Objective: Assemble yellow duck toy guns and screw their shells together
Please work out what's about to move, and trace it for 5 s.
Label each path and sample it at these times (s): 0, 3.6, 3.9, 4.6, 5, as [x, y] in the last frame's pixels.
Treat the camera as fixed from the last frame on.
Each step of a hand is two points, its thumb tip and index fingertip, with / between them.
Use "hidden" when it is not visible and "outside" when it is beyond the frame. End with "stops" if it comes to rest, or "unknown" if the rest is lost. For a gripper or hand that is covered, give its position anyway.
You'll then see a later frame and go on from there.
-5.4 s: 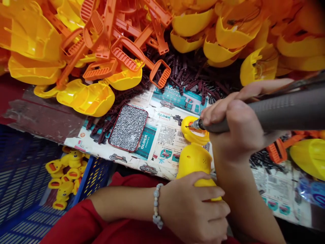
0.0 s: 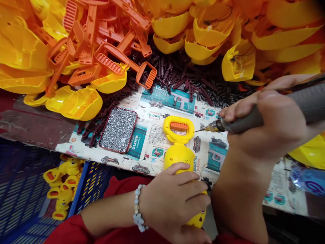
yellow duck shell half with loop handle: hidden hidden [145, 187] [165, 170] [190, 166]
left hand: outside/[210, 200] [144, 191]/[149, 163] [118, 180]/[130, 150] [137, 179]/[147, 173] [211, 198]/[196, 157]

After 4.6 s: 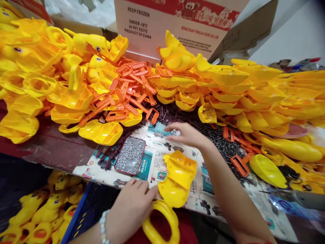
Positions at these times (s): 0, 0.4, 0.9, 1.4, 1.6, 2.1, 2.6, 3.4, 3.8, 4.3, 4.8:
yellow duck shell half with loop handle: [172, 190] [191, 185] [177, 187] [175, 191] stops
small dark brown plastic linkage: hidden [170, 122] [168, 155] stops
small dark brown plastic linkage: hidden hidden hidden hidden hidden [171, 124] [179, 150] [178, 149] [176, 152] [172, 153] [168, 154]
left hand: [148, 200]/[156, 193] [210, 213]/[194, 177] [192, 215]/[186, 185] [184, 216]/[180, 190] [184, 217]/[180, 191] [182, 218]/[177, 194] [181, 217]/[177, 193] [182, 215]/[177, 193] [182, 217]/[177, 193] [183, 217]/[178, 193] [181, 221]/[177, 193]
right hand: [166, 139]/[164, 134] [168, 121]/[171, 121] [174, 152]/[172, 156] [169, 150]/[170, 156] [168, 153]/[169, 157] [169, 125]/[169, 125] [184, 147]/[182, 144] [184, 151]/[181, 151] [184, 155]/[181, 156] [180, 153]/[177, 158] [169, 153]/[168, 153]

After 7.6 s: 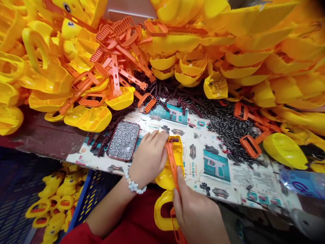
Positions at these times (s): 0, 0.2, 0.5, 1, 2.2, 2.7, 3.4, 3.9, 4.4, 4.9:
yellow duck shell half with loop handle: [168, 176] [167, 180] [165, 180] [167, 182] [181, 180] [181, 181] [183, 186] [185, 185] stops
orange trigger lever: [175, 180] [181, 181] [175, 182] [177, 185] [186, 180] [186, 181] [188, 192] [186, 190] [186, 193] [189, 194]
small metal spring: hidden hidden hidden hidden hidden hidden [211, 128] [197, 143] [175, 164] [176, 165]
left hand: [164, 147]/[169, 136] [163, 140]/[169, 135] [161, 142]/[172, 139] [170, 146]/[172, 138] [174, 148]/[176, 141] [174, 148]/[176, 143] [174, 148]/[176, 145] [174, 149]/[176, 145] [174, 149]/[175, 146] [175, 151]/[175, 148]
right hand: [181, 187]/[179, 167] [186, 188]/[180, 168] [181, 191]/[179, 169] [177, 194]/[177, 176] [193, 190]/[184, 185] [194, 195]/[185, 188] [212, 128]/[212, 129] [201, 145]/[201, 146] [184, 166]/[181, 170] [184, 163]/[180, 168]

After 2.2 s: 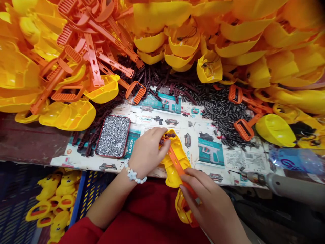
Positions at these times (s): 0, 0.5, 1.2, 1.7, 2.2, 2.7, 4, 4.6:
yellow duck shell half with loop handle: [177, 171] [177, 172] [179, 176] stops
orange trigger lever: [181, 173] [181, 173] [183, 183] [182, 181] [182, 184] [186, 184] [182, 169] [180, 173]
small metal spring: hidden hidden [205, 115] [191, 133] [169, 156] [169, 157] [167, 155] [170, 151]
left hand: [167, 140]/[169, 132] [168, 139]/[170, 134] [167, 140]/[170, 137] [167, 140]/[169, 137] [168, 140]/[169, 137] [169, 143]/[169, 139] [164, 153]/[166, 143] [164, 153]/[167, 144]
right hand: [188, 181]/[179, 177] [189, 186]/[180, 179] [206, 115]/[206, 115] [196, 134]/[196, 135] [178, 158]/[175, 163] [178, 155]/[174, 161] [173, 157]/[169, 157] [171, 152]/[171, 154]

